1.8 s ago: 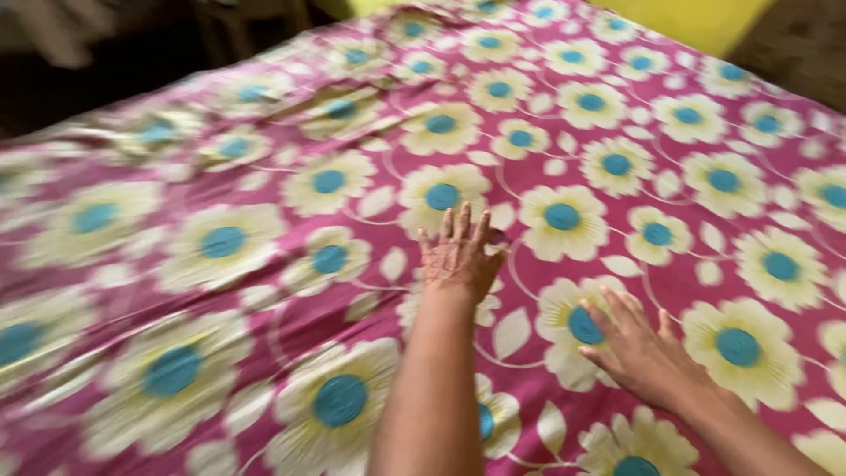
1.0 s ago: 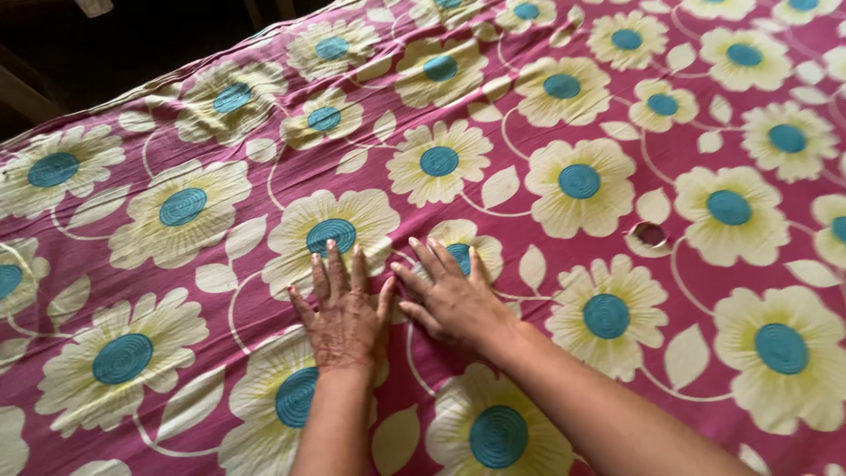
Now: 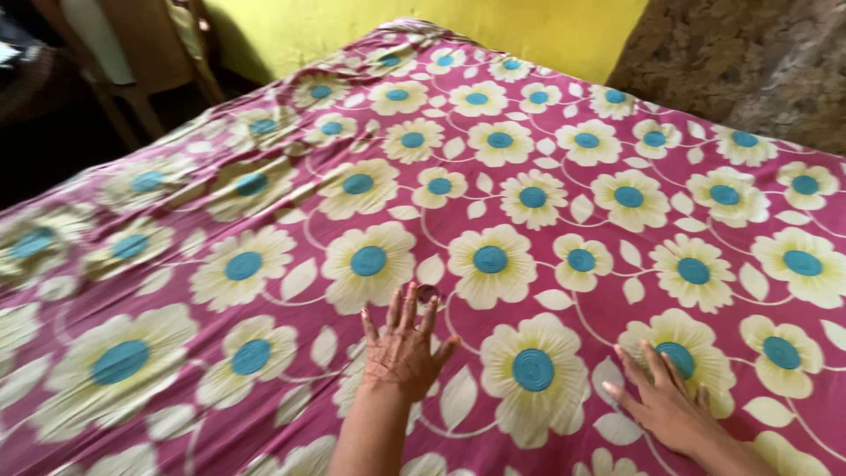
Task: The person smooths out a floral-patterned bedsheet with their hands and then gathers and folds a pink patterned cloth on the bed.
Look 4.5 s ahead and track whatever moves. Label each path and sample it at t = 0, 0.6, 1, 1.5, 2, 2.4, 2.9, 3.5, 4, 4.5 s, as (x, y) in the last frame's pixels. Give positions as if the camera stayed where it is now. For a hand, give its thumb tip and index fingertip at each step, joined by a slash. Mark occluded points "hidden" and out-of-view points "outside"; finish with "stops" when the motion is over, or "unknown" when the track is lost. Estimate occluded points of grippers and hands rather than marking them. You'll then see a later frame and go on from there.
pink floral bedsheet: (436, 271) (319, 310) (303, 360) (346, 344) (378, 306) (364, 304) (381, 313) (322, 372) (356, 377) (407, 375)
left hand: (459, 339)/(435, 296) (235, 408)/(200, 370) (260, 388)/(209, 361) (355, 381)/(309, 337) (350, 389)/(313, 342) (348, 365)/(309, 320) (356, 407)/(317, 359) (313, 406)/(276, 364) (382, 374)/(335, 336) (487, 386)/(463, 333)
right hand: (610, 392)/(621, 348) (301, 423)/(298, 366) (332, 407)/(325, 358) outside/(399, 439) (411, 453)/(407, 386) (388, 464)/(388, 401) (347, 458)/(348, 405) (305, 405)/(315, 358) (408, 399)/(413, 335) (626, 348)/(652, 322)

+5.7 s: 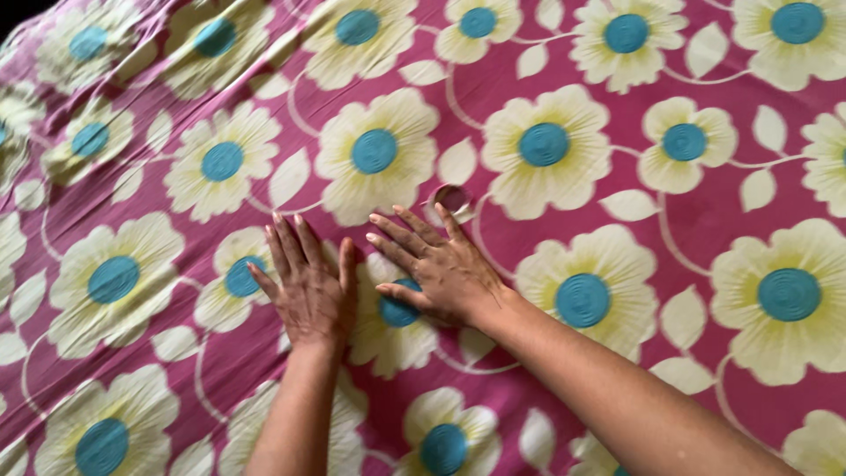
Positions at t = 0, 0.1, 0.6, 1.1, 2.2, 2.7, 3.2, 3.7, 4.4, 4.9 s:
pink floral bedsheet: (423, 238) (444, 231) (561, 221) (638, 192) (665, 169) (643, 158) (647, 141) (667, 145) (593, 118) (556, 96)
left hand: (347, 243)/(293, 217) (376, 243)/(322, 218) (559, 168)/(502, 139) (772, 229)/(780, 171) (692, 193)/(664, 135) (705, 218)/(733, 201) (520, 145)/(492, 100) (765, 255)/(757, 184) (549, 94)/(525, 42) (409, 134)/(377, 98)
right hand: (382, 292)/(374, 233) (410, 278)/(402, 219) (575, 204)/(579, 156) outside (753, 253)/(778, 216) outside (560, 199)/(584, 156) outside (734, 144)/(764, 93) (488, 133)/(495, 89)

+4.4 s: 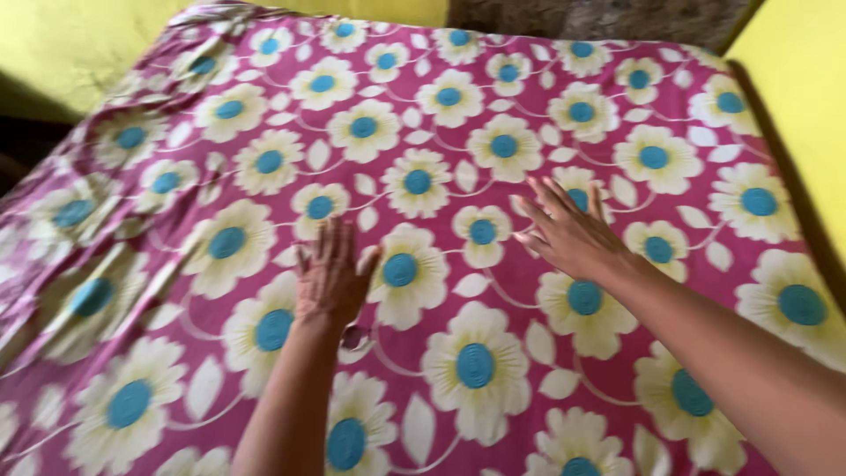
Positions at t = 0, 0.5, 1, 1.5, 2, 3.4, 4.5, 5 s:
pink floral bedsheet: (423, 251) (392, 241) (418, 222) (460, 200) (527, 182) (520, 164) (497, 160) (508, 167)
left hand: (382, 250)/(348, 217) (283, 320)/(242, 299) (312, 283)/(255, 279) (444, 229)/(389, 207) (611, 218)/(575, 171) (582, 188)/(543, 147) (425, 171)/(382, 155) (686, 241)/(668, 203)
right hand: (521, 235)/(521, 195) (349, 295)/(342, 256) (407, 263)/(397, 228) (453, 221)/(447, 192) (678, 218)/(693, 192) (655, 224)/(669, 192) (484, 228)/(479, 200) (745, 230)/(760, 199)

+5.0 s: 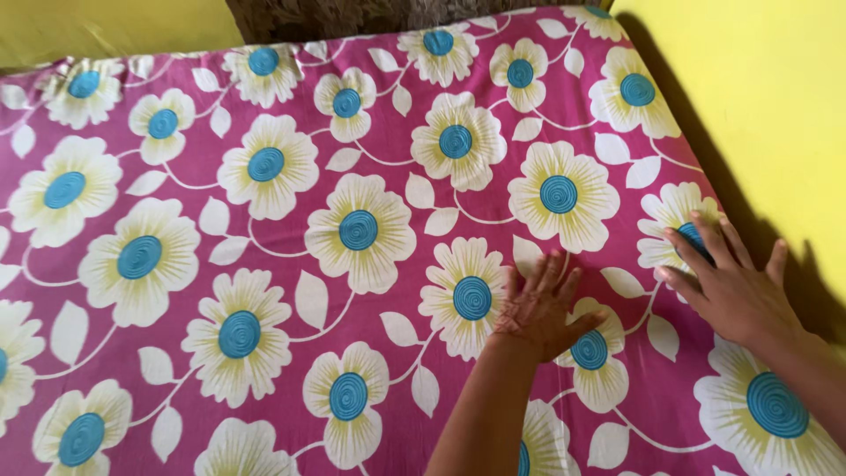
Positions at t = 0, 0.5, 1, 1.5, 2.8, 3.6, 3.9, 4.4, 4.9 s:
pink floral bedsheet: (377, 258) (346, 282) (360, 275) (361, 262) (305, 243) (325, 248) (288, 280) (318, 259) (356, 262)
left hand: (605, 320)/(573, 262) (254, 358)/(242, 319) (340, 303)/(276, 280) (535, 309)/(518, 257) (226, 310)/(158, 310) (420, 260)/(394, 221) (240, 351)/(237, 310) (299, 296)/(244, 281) (448, 285)/(424, 236)
right hand: (665, 278)/(671, 230) (384, 319)/(378, 284) (407, 351)/(398, 302) (641, 284)/(647, 234) (316, 315)/(296, 277) (533, 196)/(549, 163) (361, 283)/(360, 258) (342, 336)/(301, 309) (597, 244)/(615, 207)

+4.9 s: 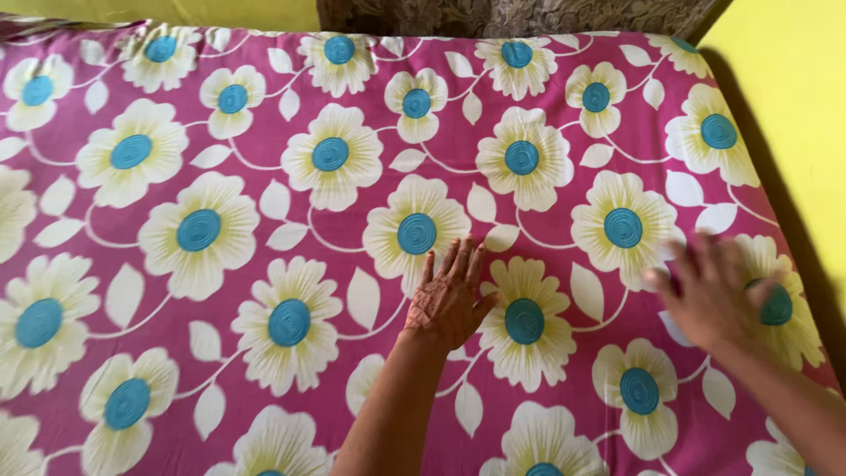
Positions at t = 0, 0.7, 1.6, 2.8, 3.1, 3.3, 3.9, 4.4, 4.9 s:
pink floral bedsheet: (403, 258) (359, 260) (380, 256) (384, 247) (369, 258) (356, 273) (359, 246) (392, 245) (357, 259)
left hand: (497, 297)/(478, 243) (268, 311)/(213, 289) (442, 282)/(421, 240) (517, 291)/(491, 242) (441, 271)/(420, 228) (355, 287)/(324, 236) (336, 275)/(274, 250) (472, 257)/(447, 217) (323, 286)/(282, 251)
right hand: (651, 276)/(675, 241) (329, 309)/(289, 288) (655, 264)/(680, 225) (546, 272)/(549, 222) (611, 251)/(636, 205) (484, 242)/(485, 205) (421, 277)/(414, 228) (674, 265)/(706, 225) (401, 284)/(408, 236)

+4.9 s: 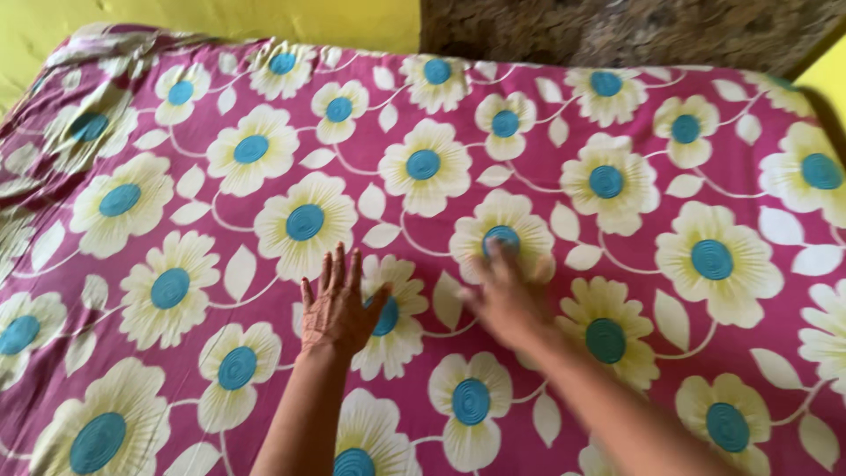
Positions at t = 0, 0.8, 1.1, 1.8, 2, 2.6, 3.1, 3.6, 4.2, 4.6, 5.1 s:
pink floral bedsheet: (423, 264) (464, 273) (459, 276) (424, 281) (447, 289) (463, 286) (418, 284) (457, 275) (454, 273) (431, 277) (426, 272)
left hand: (390, 286)/(353, 248) (584, 319)/(558, 257) (557, 304)/(538, 250) (389, 294)/(347, 265) (433, 288)/(384, 254) (572, 328)/(551, 278) (384, 324)/(351, 285) (456, 301)/(415, 256) (597, 317)/(568, 265) (382, 305)/(351, 276) (408, 309)/(385, 271)
right hand: (463, 294)/(474, 248) (698, 323)/(717, 276) (778, 322)/(834, 287) (468, 312)/(468, 268) (540, 309)/(542, 262) (777, 352)/(810, 301) (430, 336)/(420, 281) (532, 336)/(534, 282) (779, 323)/(808, 289) (465, 321)/(468, 285) (452, 343)/(446, 301)

